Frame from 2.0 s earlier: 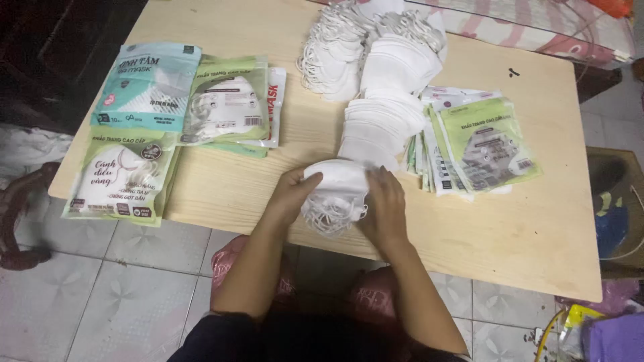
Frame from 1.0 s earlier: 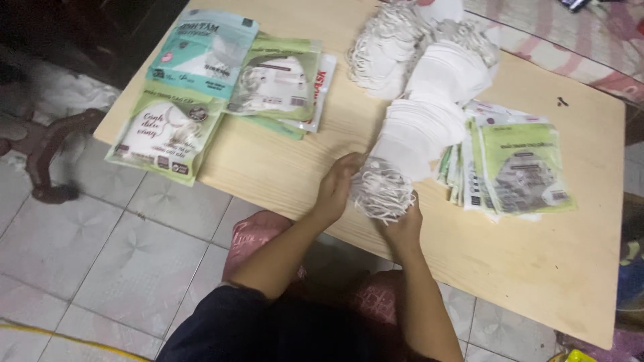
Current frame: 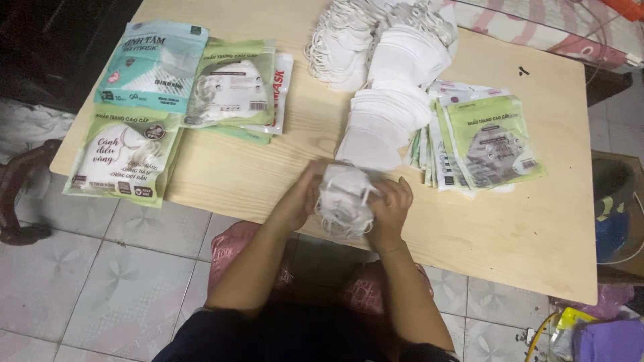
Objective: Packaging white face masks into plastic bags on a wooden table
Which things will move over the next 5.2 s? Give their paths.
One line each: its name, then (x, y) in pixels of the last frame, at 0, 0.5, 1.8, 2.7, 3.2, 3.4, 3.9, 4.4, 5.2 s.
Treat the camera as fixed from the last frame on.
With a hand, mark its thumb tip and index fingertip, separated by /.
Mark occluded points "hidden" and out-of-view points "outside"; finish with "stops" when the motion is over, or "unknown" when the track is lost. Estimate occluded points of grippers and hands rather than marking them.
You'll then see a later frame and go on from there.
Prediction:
thick stack of white face masks: (345, 199) (347, 181) (335, 189) stops
left hand: (317, 147)/(341, 164) (344, 168)/(348, 150) (321, 141)/(335, 148) (324, 142)/(341, 149) (326, 137)/(340, 146) (330, 140)/(342, 146) stops
right hand: (358, 194)/(366, 198) (357, 170)/(390, 122) (355, 185)/(351, 173) (356, 177)/(351, 164) (351, 178)/(355, 152) (351, 181)/(347, 169) (352, 179)/(345, 167) (347, 186)/(349, 165) (344, 185)/(341, 168)

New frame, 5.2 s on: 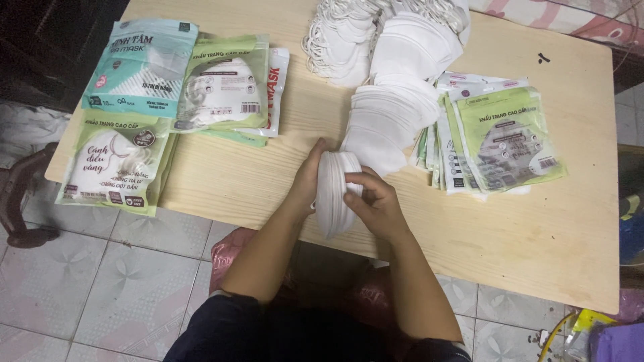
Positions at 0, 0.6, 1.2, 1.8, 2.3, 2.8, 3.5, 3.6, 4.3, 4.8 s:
right hand: (343, 194)/(340, 176) (348, 189)/(343, 174) (349, 187)/(343, 170) (352, 188)/(353, 158) (343, 193)/(344, 170) (340, 196)/(344, 169) (344, 193)/(345, 170) (342, 193)/(344, 168) (353, 181)/(358, 154) (351, 186)/(348, 170)

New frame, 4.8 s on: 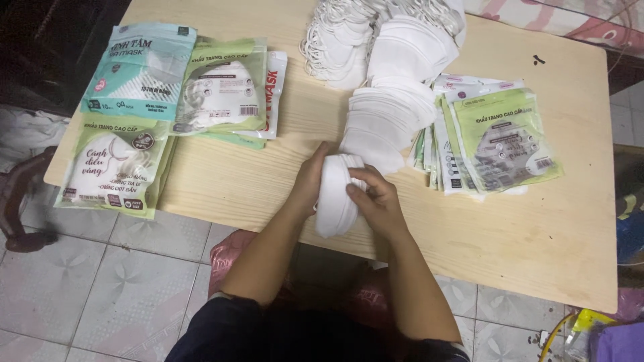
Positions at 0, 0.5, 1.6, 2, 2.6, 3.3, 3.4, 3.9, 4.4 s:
thick stack of white face masks: (338, 194) (343, 186) (343, 154) (287, 123) (290, 127) (299, 136) (296, 139) (306, 155) (279, 181)
green plastic mask bag: (504, 140) (504, 140) (504, 140) (504, 140) (504, 140) (505, 140) (514, 144) (515, 149) (501, 166)
thin stack of white face masks: hidden hidden (347, 198) (345, 186) (368, 162) stops
left hand: (330, 142)/(340, 152) (326, 141)/(328, 143) (344, 175)/(338, 159) (286, 135)/(297, 122) (289, 141)/(298, 125) (298, 149)/(305, 129) (297, 152)/(304, 131) (305, 170)/(310, 145) (280, 201)/(285, 164)
right hand: (349, 187)/(346, 172) (360, 181)/(358, 161) (369, 168)/(402, 133) (360, 193)/(374, 170) (411, 143)/(412, 127) (517, 180)/(546, 185) (539, 179)/(546, 178) (565, 189)/(562, 183) (554, 159)/(545, 163)

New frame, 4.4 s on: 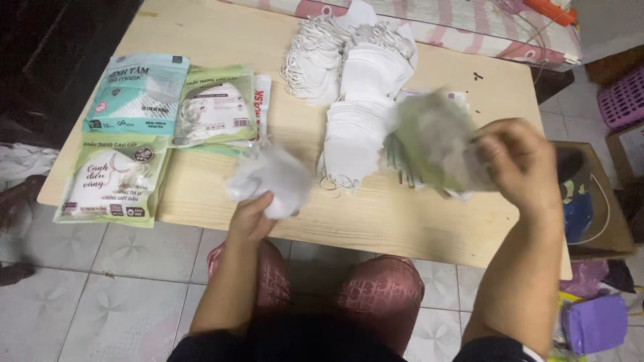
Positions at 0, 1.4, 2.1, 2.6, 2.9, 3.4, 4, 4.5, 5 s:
thick stack of white face masks: (270, 180) (385, 212) (411, 210) (369, 212) (349, 208) (345, 207) (338, 219) (308, 220) (321, 230)
green plastic mask bag: (446, 144) (279, 209) (281, 212) (295, 212) (293, 213) (292, 212) (292, 214) (310, 219) (331, 227)
left hand: (272, 196)/(273, 167) (379, 225)/(372, 208) (307, 252)/(304, 227) (327, 218)/(325, 205) (322, 214)/(322, 204) (321, 211)/(321, 190) (327, 218)/(331, 189) (348, 236)/(354, 219) (311, 211)/(291, 184)
right hand: (483, 137)/(478, 141) (382, 228)/(394, 199) (411, 213)/(411, 202) (372, 222)/(376, 203) (351, 220)/(353, 207) (348, 222)/(347, 211) (335, 234)/(334, 225) (346, 218)/(343, 217) (358, 206)/(355, 207)

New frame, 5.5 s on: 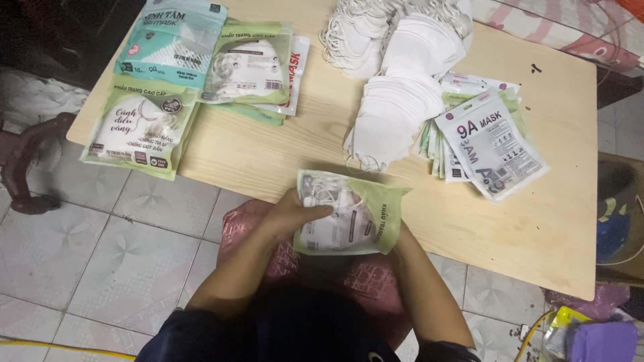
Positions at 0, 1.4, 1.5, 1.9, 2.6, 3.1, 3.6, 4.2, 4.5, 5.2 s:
thick stack of white face masks: (336, 212) (346, 216) (347, 216) (342, 212) (282, 145) (246, 56) (176, 42) stops
green plastic mask bag: (349, 214) (348, 212) (349, 211) (343, 208) (281, 139) (245, 43) (180, 36) stops
thin stack of white face masks: (378, 145) (378, 145) (378, 145) (378, 145) (378, 145) (378, 145) (378, 145) (378, 145) (378, 145) (371, 132)
left hand: (331, 212)/(329, 195) (345, 212)/(339, 174) (343, 243)/(348, 184) (341, 234)/(348, 220) (239, 162)/(249, 153) (256, 175)/(255, 172) (280, 211)/(282, 211) (291, 204)/(291, 185) (329, 157)/(330, 145) (335, 113)/(339, 108)
right hand: (391, 181)/(384, 185) (386, 228)/(377, 198) (385, 228)/(377, 199) (380, 221)/(366, 196) (292, 174)/(342, 139) (241, 62)/(262, 47) (172, 36)/(222, 29) (326, 119)/(327, 104) (392, 147)/(406, 134) (392, 126)/(394, 121)

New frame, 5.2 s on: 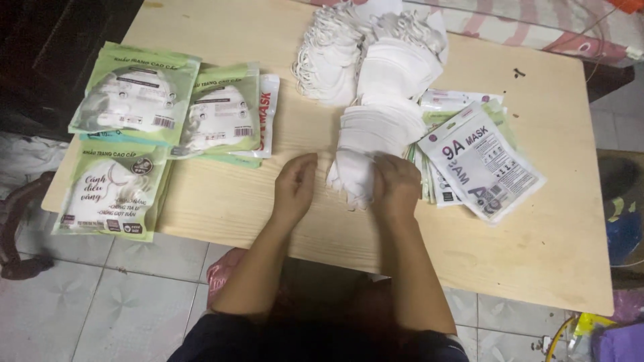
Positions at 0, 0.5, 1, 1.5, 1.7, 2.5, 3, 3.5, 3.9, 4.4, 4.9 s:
thin stack of white face masks: (353, 175) (342, 189) (325, 188) (347, 201) (350, 206) (336, 191) (313, 178) (345, 208) (345, 209) (343, 209) (338, 201)
left hand: (310, 163)/(315, 156) (319, 172)/(332, 169) (303, 168)/(313, 162) (317, 178)/(332, 179) (325, 183)/(340, 186) (314, 176)/(327, 167) (298, 167)/(308, 158) (327, 182)/(343, 184) (329, 180)/(344, 189) (334, 186)/(342, 184) (323, 179)/(334, 174)
right hand: (375, 167)/(377, 160) (371, 177)/(372, 175) (374, 175)/(380, 166) (369, 196)/(371, 194) (358, 198)/(361, 200) (368, 177)/(379, 164) (405, 174)/(406, 169) (357, 194)/(360, 195) (354, 193)/(357, 193) (350, 196)/(353, 188) (380, 169)/(397, 148)

